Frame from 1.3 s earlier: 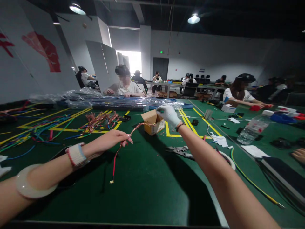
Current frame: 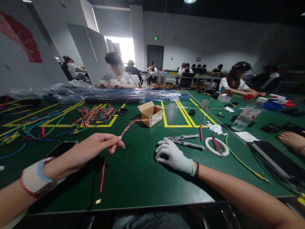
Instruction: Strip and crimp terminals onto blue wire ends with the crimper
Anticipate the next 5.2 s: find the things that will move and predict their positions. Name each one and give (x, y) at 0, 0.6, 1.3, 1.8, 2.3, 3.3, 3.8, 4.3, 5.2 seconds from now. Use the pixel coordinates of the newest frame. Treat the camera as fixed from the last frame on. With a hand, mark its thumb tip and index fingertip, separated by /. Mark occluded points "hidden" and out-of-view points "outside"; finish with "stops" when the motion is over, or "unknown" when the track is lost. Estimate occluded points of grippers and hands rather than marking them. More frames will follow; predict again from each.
red wire with bare copper strands: (119, 137) (122, 130) (125, 126) (123, 124) (129, 129) hidden hidden hidden hidden
left hand: (124, 137)/(124, 146) (125, 129)/(127, 138) (131, 127)/(127, 138) (126, 126)/(124, 135) (129, 135)/(129, 136) unknown
right hand: (156, 163)/(157, 161) (156, 100)/(155, 101) (156, 102)/(156, 106) (154, 103)/(154, 104) (144, 116)/(145, 124) (144, 178)/(135, 172) stops

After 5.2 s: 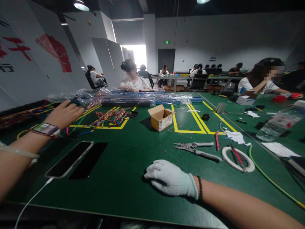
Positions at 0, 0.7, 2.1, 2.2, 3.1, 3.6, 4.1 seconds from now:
yellow-green wire with bare copper strands: (88, 107) (131, 122) (164, 153) (164, 151) (164, 144) (158, 139) (169, 164)
left hand: (77, 114)/(84, 117) (113, 125)/(113, 122) (146, 145)/(150, 141) (148, 146)/(148, 144) (162, 158)/(155, 167) (144, 141)/(142, 146) (142, 144)/(144, 147)
right hand: (153, 186)/(144, 181) (162, 161)/(157, 149) (169, 164)/(160, 166) (168, 157)/(162, 156) (171, 139)/(160, 132) (198, 123)/(185, 114) (188, 195)/(176, 208)

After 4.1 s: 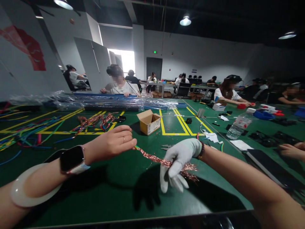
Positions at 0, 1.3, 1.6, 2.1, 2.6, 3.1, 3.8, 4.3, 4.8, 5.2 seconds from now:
yellow-green wire with bare copper strands: (156, 159) (146, 141) (149, 146) (159, 157) (154, 150) (152, 142) (144, 147) (146, 137) (148, 148) (151, 162)
left hand: (133, 144)/(134, 148) (131, 144)/(127, 150) (124, 143)/(127, 147) (117, 142)/(132, 149) unknown
right hand: (171, 179)/(162, 195) (182, 131)/(173, 116) (179, 128)/(169, 131) (176, 172)/(174, 187) (170, 162)/(171, 167) (167, 147)/(154, 163) (184, 131)/(171, 130) (160, 160)/(160, 160) (174, 136)/(169, 133) (172, 134)/(163, 128)

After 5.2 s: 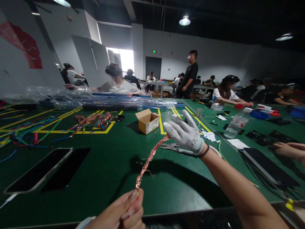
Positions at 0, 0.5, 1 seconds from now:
yellow-green wire with bare copper strands: (149, 160) (142, 155) (147, 144)
left hand: (138, 192)/(130, 215) (144, 178)/(138, 192) (125, 162)/(133, 162)
right hand: (170, 132)/(161, 127) (189, 120)/(184, 103) (160, 140)/(158, 129)

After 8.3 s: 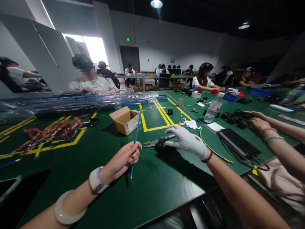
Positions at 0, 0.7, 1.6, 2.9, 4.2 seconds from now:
blue wire with ring terminal: (135, 142) (104, 141) (102, 145) (109, 149) (109, 153)
grey-handled wire stripper crimper: (160, 142) (160, 142) (160, 142) (163, 142) (153, 136)
left hand: (141, 145)/(141, 149) (106, 137)/(109, 142) (104, 140)/(107, 145) (114, 145)/(115, 145) (114, 147)/(118, 147)
right hand: (166, 146)/(165, 136) (124, 158)/(125, 180) (121, 134)/(120, 146) (164, 147)/(168, 145) (153, 142)/(156, 141)

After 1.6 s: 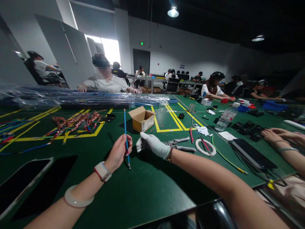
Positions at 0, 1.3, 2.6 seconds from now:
blue wire with ring terminal: (126, 139) (131, 143) (130, 147)
grey-handled wire stripper crimper: (174, 144) (176, 144) (168, 137)
left hand: (129, 135)/(130, 139) (136, 140)/(136, 140) (135, 142)/(138, 142)
right hand: (142, 131)/(140, 142) (178, 149)/(182, 147) (170, 143)/(172, 141)

